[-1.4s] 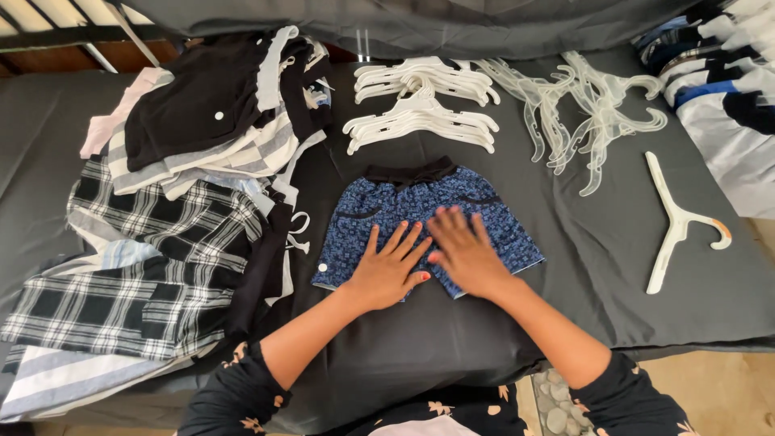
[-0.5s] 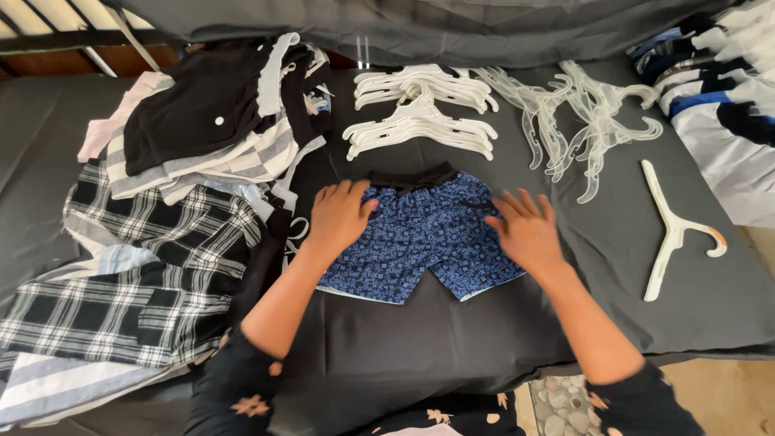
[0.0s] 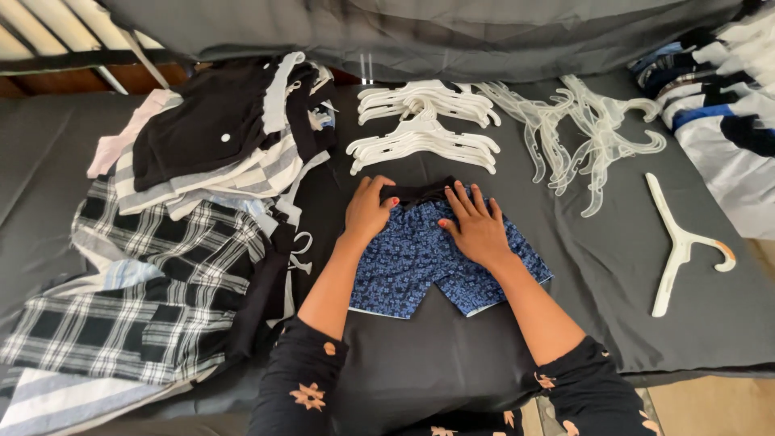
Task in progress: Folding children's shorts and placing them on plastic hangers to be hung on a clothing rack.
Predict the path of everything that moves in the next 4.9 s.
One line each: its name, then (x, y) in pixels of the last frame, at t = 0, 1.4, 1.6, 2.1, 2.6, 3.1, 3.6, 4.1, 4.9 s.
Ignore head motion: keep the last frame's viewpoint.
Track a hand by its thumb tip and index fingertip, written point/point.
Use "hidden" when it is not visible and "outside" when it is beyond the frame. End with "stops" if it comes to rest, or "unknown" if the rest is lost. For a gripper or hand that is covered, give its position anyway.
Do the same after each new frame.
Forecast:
blue patterned shorts: (430, 246) (429, 246) (434, 249) (436, 252) (443, 258) (446, 258) (449, 258) (442, 246) (459, 221)
white plastic hanger: (424, 128) (443, 101) (486, 102) (503, 124) (506, 142) (480, 149) (483, 144) (463, 162) (502, 157)
left hand: (398, 201)/(393, 187) (400, 212)/(400, 193) (400, 217)/(396, 197) (402, 211)/(416, 211) (422, 216)/(436, 214) (426, 211)/(433, 209) (425, 207)/(422, 197) (404, 191)/(397, 179) (394, 205)/(372, 204)
right hand: (439, 220)/(447, 191) (483, 153)/(485, 140) (491, 136)/(511, 125) (521, 133)/(533, 127) (526, 146)/(534, 142) (500, 160)/(509, 148) (490, 160)/(507, 149) (476, 175)/(488, 160) (530, 157)/(533, 148)

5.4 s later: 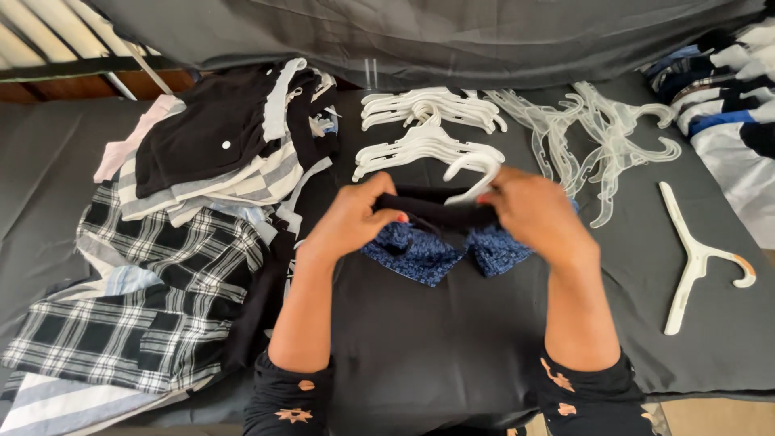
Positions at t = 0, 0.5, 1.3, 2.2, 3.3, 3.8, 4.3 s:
blue patterned shorts: (451, 233) (447, 236) (431, 230) (426, 211) (451, 198) (434, 200) (465, 187)
white plastic hanger: (470, 194) (446, 190) (422, 164) (430, 145) (466, 119) (463, 127) (509, 103)
left hand: (401, 220)/(392, 206) (422, 223)/(417, 182) (383, 196)/(387, 159) (379, 183)/(370, 172) (374, 193)/(366, 165) (355, 163)/(356, 177) (376, 197)/(374, 187)
right hand: (484, 194)/(492, 193) (456, 188)/(471, 182) (502, 202)/(505, 137) (496, 176)/(508, 160) (518, 167)/(526, 146) (503, 187)/(509, 161) (539, 158)/(547, 149)

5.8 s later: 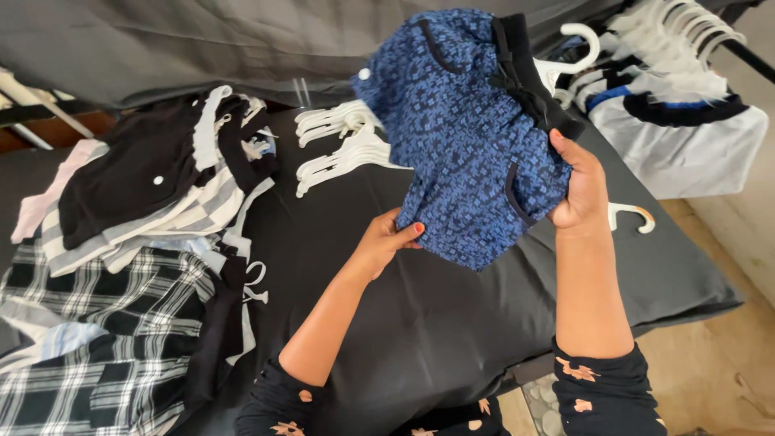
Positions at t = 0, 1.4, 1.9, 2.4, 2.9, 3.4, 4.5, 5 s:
blue patterned shorts: (466, 133) (749, 153) (746, 173) (687, 125) stops
white plastic hanger: (545, 73) outside (774, 118) (718, 75) stops
white hanger with orange-marked hook: (613, 213) (613, 213) (613, 213) (613, 213) (614, 211) outside outside (749, 141)
left hand: (423, 225)/(420, 218) (538, 266)/(544, 261) (540, 268)/(548, 265) (540, 273)/(547, 268) (538, 274)/(547, 265) (541, 275)/(548, 272) stops
right hand: (550, 125)/(537, 134) (733, 104)/(731, 116) (685, 125)/(700, 126) (638, 185)/(664, 194) (606, 245)/(624, 251) (741, 251)/(771, 226) (764, 167)/outside (742, 204)/(757, 176)

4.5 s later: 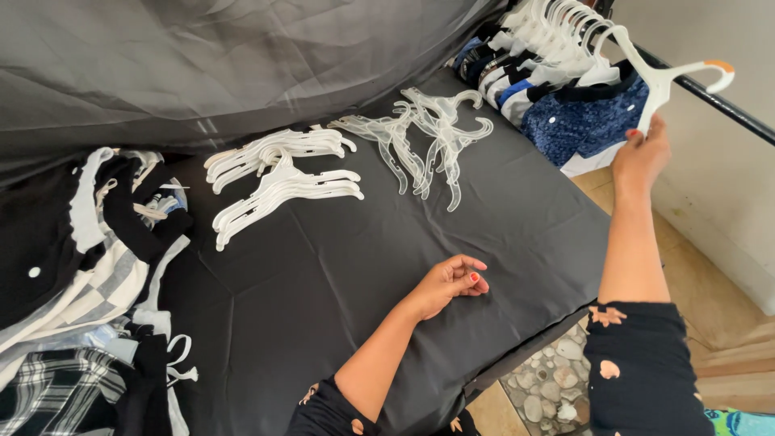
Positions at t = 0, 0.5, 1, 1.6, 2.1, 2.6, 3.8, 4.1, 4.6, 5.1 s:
white hanger with orange-marked hook: (659, 82) (626, 122) (541, 118) (596, 119) (629, 98) (630, 109) (519, 200) stops
left hand: (479, 276)/(484, 271) (478, 278)/(485, 273) (475, 275)/(482, 266) (476, 277)/(483, 272) (479, 278)/(485, 273) (477, 277)/(483, 271) (464, 265)/(463, 268) (412, 245)/(411, 249) (326, 269)/(326, 268) (206, 260)/(210, 254)
right hand: (646, 140)/(647, 111) (635, 176)/(640, 150) (559, 159)/(556, 142) (605, 176)/(611, 150) (625, 149)/(632, 125) (621, 163)/(632, 140) (497, 236)/(506, 227) (413, 230)/(413, 222) (310, 246)/(307, 233) (304, 249)/(303, 233)

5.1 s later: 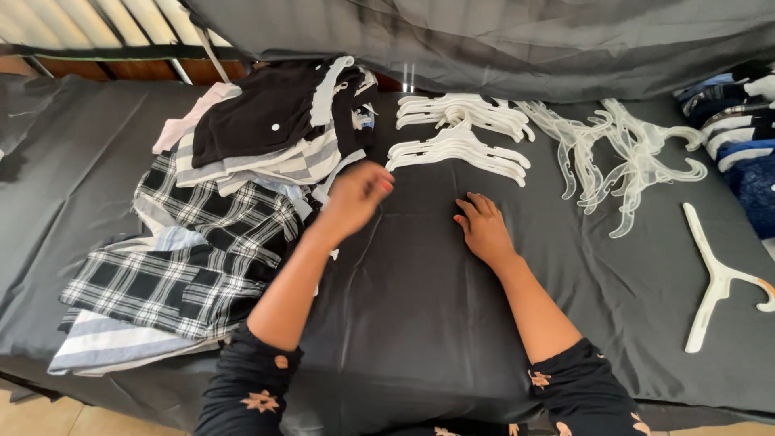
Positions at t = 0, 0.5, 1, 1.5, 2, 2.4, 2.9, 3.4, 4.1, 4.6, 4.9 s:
black shorts with light grey waistband: (264, 113) (258, 110) (262, 108) (457, 246) (473, 259) (476, 258) stops
left hand: (388, 186)/(393, 182) (317, 129)/(312, 114) (315, 110)/(311, 107) (390, 169)/(413, 165) (408, 180)/(412, 178) (456, 228)/(455, 190) (460, 256)/(467, 228) (440, 262)/(443, 234) (420, 266)/(422, 237) (485, 236)/(480, 202) (463, 235)/(467, 209)
right hand: (454, 215)/(457, 201) (455, 218)/(457, 201) (455, 215)/(458, 200) (476, 205)/(517, 157) (552, 198)/(570, 190) (521, 221)/(540, 190) (492, 251)/(489, 223) (522, 264)/(538, 233) (543, 269)/(557, 242) (477, 217)/(485, 193) (507, 223)/(507, 201)

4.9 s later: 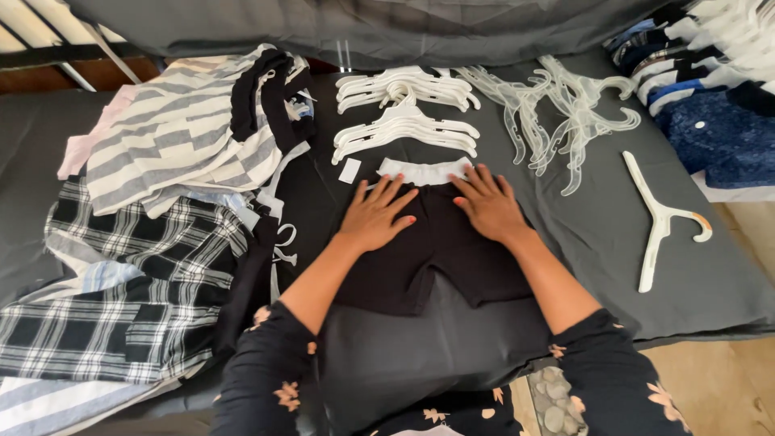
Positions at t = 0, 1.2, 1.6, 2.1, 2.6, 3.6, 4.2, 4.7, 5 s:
black shorts with light grey waistband: (432, 235) (444, 236) (444, 230) (408, 236) stops
left hand: (413, 219)/(413, 192) (435, 265)/(435, 231) (389, 211)/(399, 207) (382, 208)/(373, 184) (379, 218)/(379, 192) (400, 278)/(389, 208) (403, 256)/(383, 218) (426, 242)/(412, 197) (412, 235)/(413, 205)
right hand: (454, 199)/(451, 177) (524, 234)/(542, 229) (528, 195)/(535, 164) (372, 298)/(360, 274) (407, 288)/(406, 255) (404, 273)/(405, 227) (439, 257)/(440, 264) (412, 212)/(417, 182) (414, 214)/(428, 183)

